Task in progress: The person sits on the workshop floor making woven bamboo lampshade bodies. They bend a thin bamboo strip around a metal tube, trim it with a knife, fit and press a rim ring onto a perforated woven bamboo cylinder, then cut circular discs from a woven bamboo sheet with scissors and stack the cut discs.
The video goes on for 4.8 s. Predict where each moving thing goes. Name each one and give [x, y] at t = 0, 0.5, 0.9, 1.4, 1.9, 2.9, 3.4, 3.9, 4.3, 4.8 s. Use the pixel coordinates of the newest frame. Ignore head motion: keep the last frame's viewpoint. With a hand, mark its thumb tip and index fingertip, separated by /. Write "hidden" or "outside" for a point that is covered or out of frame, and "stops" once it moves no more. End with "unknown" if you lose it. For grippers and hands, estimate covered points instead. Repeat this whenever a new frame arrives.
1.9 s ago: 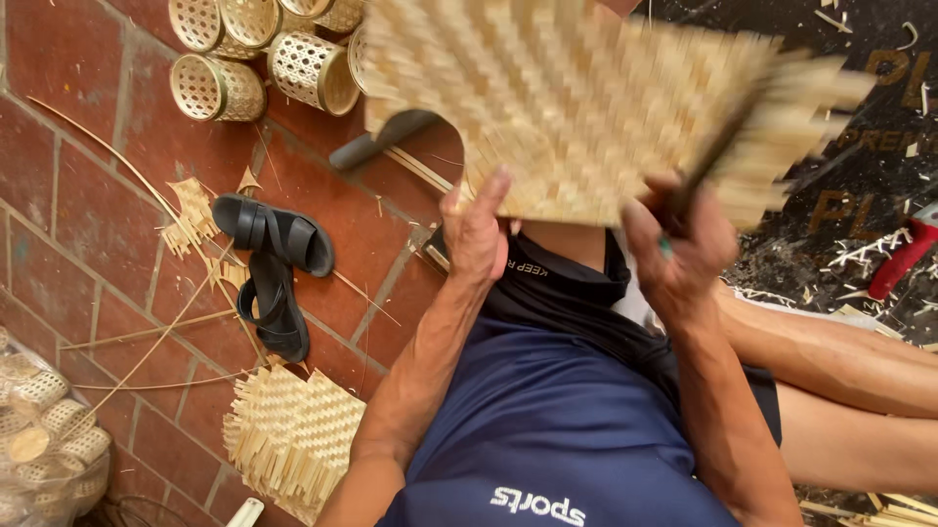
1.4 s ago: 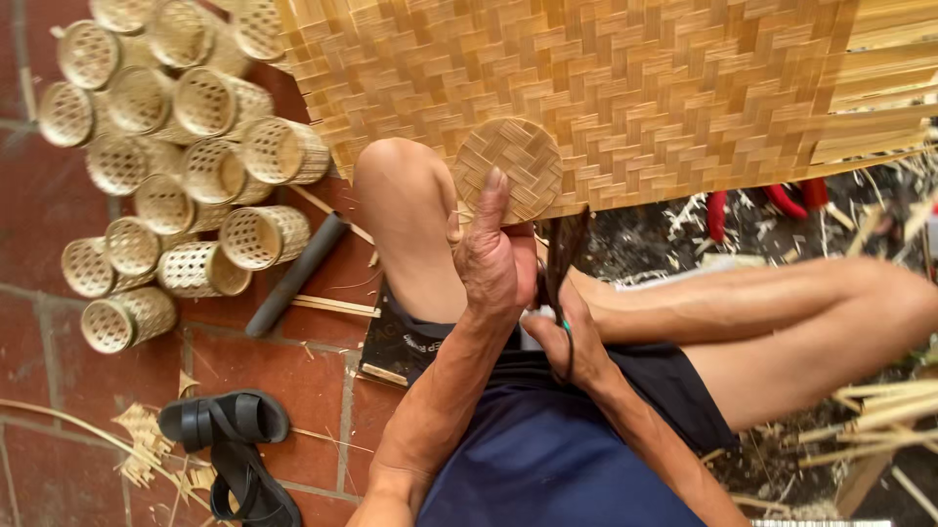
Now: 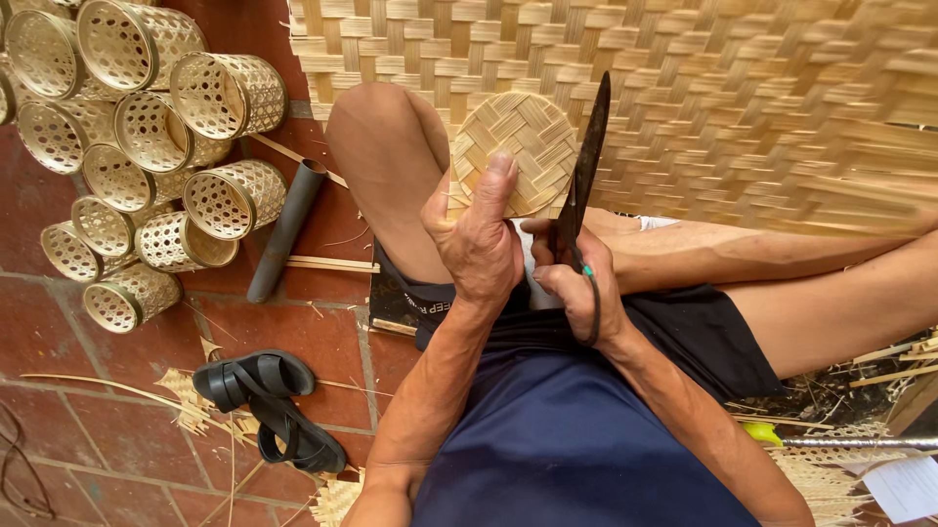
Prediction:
woven bamboo sheet: [623, 95] [631, 110] [601, 102] [572, 101] [550, 69] [560, 28] [637, 32] [734, 43] [789, 97] outside
large black scissors: [572, 222] [568, 222] [553, 226] [550, 217] [548, 212] [576, 196] [606, 183] [649, 177] [669, 179] [696, 115]
round woven bamboo disc: [513, 152] [502, 168] [474, 164] [458, 185] [446, 188] [465, 206] [484, 208] [518, 204] [539, 216] [536, 198]
left hand: [499, 161]/[505, 145] [486, 174]/[487, 153] [460, 164]/[461, 142] [443, 187]/[450, 165] [432, 192]/[440, 164] [452, 203]/[466, 170] [476, 206]/[492, 169] [509, 203]/[524, 155] [529, 217]/[548, 154] [525, 185]/[545, 103]
right hand: [546, 270]/[530, 238] [554, 282]/[530, 250] [544, 282]/[516, 260] [557, 284]/[514, 264] [551, 274]/[520, 252] [585, 260]/[559, 232] [625, 223]/[611, 203] [667, 233]/[628, 174] [694, 234]/[643, 160] [762, 159]/[771, 125]

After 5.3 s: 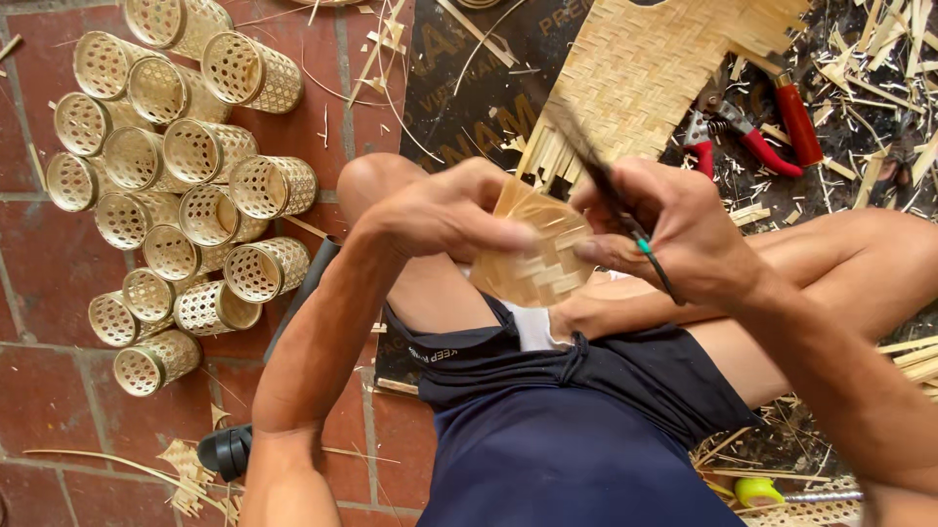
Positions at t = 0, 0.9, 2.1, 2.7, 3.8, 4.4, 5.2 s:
large black scissors: [613, 202] [585, 258] [597, 294] [607, 291] [619, 296] [625, 280] [667, 232]
round woven bamboo disc: [533, 249] [531, 221] [532, 254] [534, 270] [544, 301] [496, 282] [522, 217]
left hand: [535, 241]/[542, 237] [531, 219]/[532, 201] [544, 259]/[553, 242] [543, 278]/[558, 263] [556, 316]/[563, 307] [507, 297]/[514, 290] [518, 226]/[524, 209]
right hand: [580, 250]/[585, 203] [558, 308]/[559, 284] [585, 337]/[578, 309] [614, 340]/[588, 301] [639, 338]/[612, 297] [658, 315]/[645, 279] [546, 238]/[582, 220]

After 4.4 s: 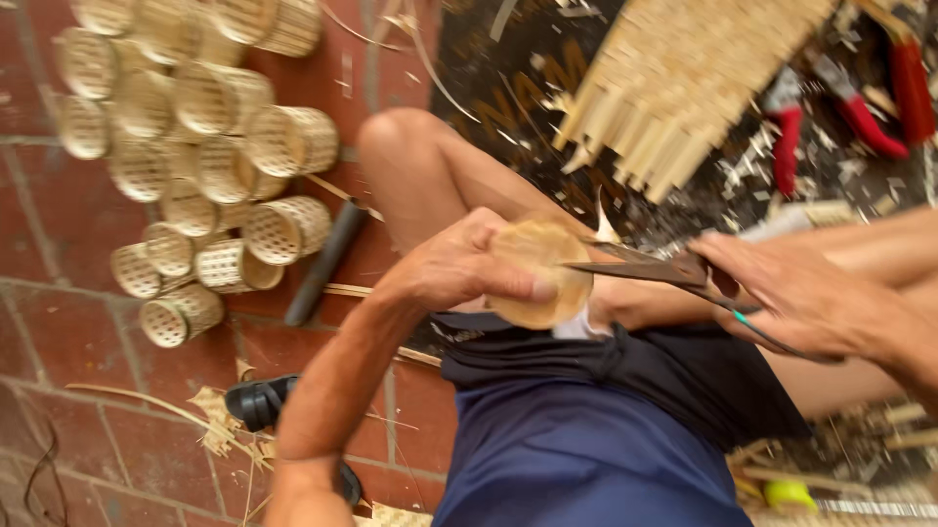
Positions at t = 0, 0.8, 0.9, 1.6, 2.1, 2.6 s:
large black scissors: [682, 274] [754, 227] [740, 220] [611, 263] [621, 256] [639, 273]
round woven bamboo disc: [536, 272] [572, 196] [565, 191] [535, 211] [545, 226] [556, 244]
left hand: [548, 292]/[556, 282] [568, 207]/[575, 186] [564, 198]/[568, 179] [542, 216]/[546, 194] [554, 231]/[565, 207] [563, 249]/[571, 223]
right hand: [718, 317]/[706, 274] [598, 223]/[646, 204] [594, 223]/[634, 201] [594, 320]/[581, 276] [607, 316]/[590, 272] [640, 338]/[622, 294]

